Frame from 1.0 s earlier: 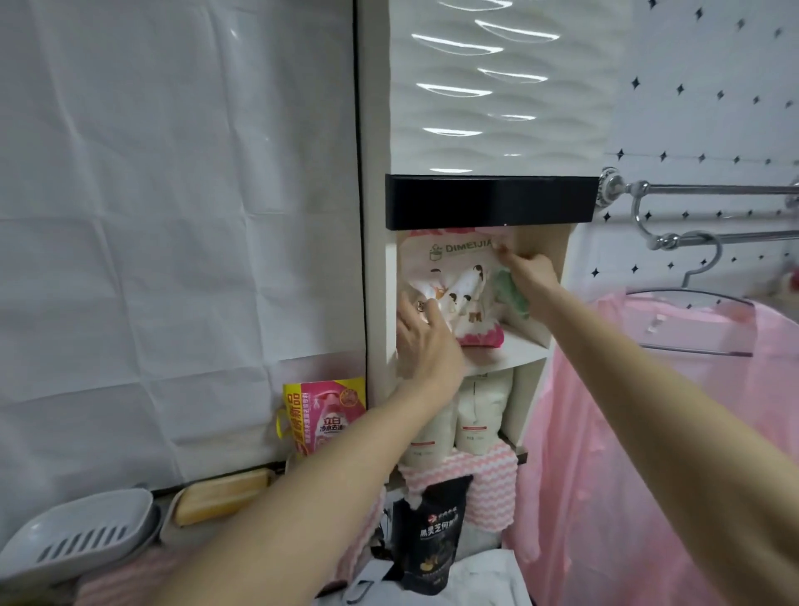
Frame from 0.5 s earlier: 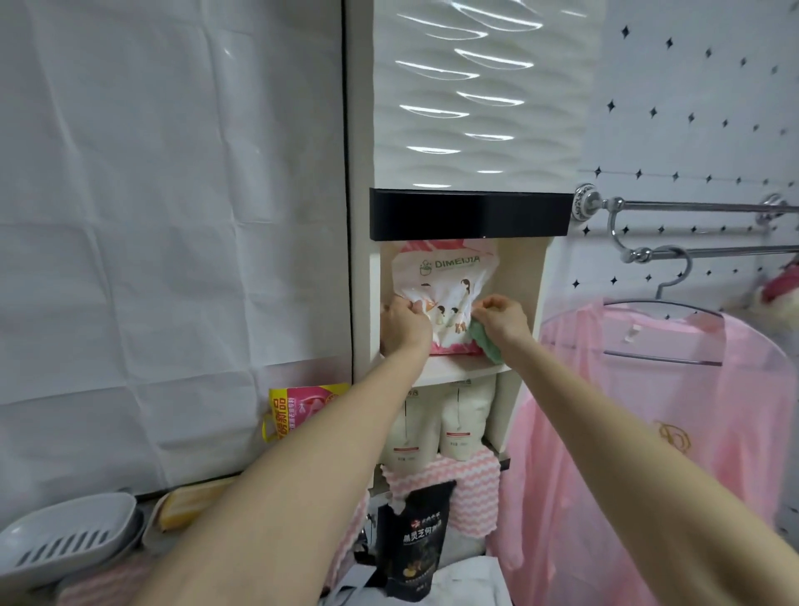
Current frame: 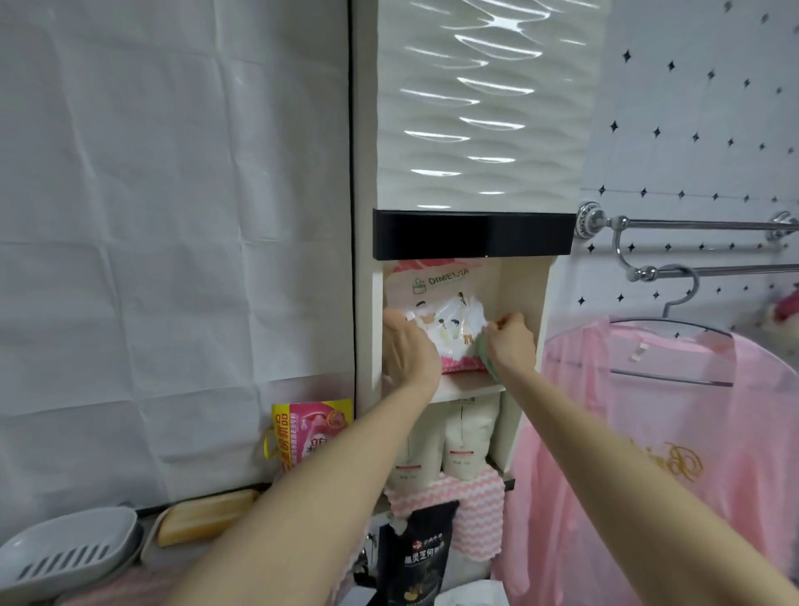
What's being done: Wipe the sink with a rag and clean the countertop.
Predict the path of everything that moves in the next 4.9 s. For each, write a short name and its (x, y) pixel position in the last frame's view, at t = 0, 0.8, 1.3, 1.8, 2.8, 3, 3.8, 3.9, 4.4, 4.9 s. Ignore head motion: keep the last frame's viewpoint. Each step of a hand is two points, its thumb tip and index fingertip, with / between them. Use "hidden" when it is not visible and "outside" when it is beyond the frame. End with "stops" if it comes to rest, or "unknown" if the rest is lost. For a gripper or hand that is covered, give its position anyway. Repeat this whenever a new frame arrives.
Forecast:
green rag: (484, 354) (508, 583) (568, 558) (603, 549) (666, 363) (719, 327) (707, 225) (701, 220) (666, 246) (654, 252)
left hand: (402, 317)/(406, 322) (517, 530)/(517, 518) (548, 525)/(552, 540) (596, 491)/(625, 479) (703, 292)/(675, 303) (715, 243)/(688, 271) (671, 146)/(670, 165) (665, 145)/(665, 161) (634, 215)/(622, 183) (632, 216)/(622, 211)
right hand: (497, 324)/(502, 326) (518, 503)/(532, 529) (648, 497)/(643, 524) (681, 532)/(655, 510) (735, 296)/(739, 294) (741, 256)/(754, 260) (765, 194)/(776, 191) (761, 184)/(765, 173) (666, 214)/(671, 188) (677, 222)/(659, 213)

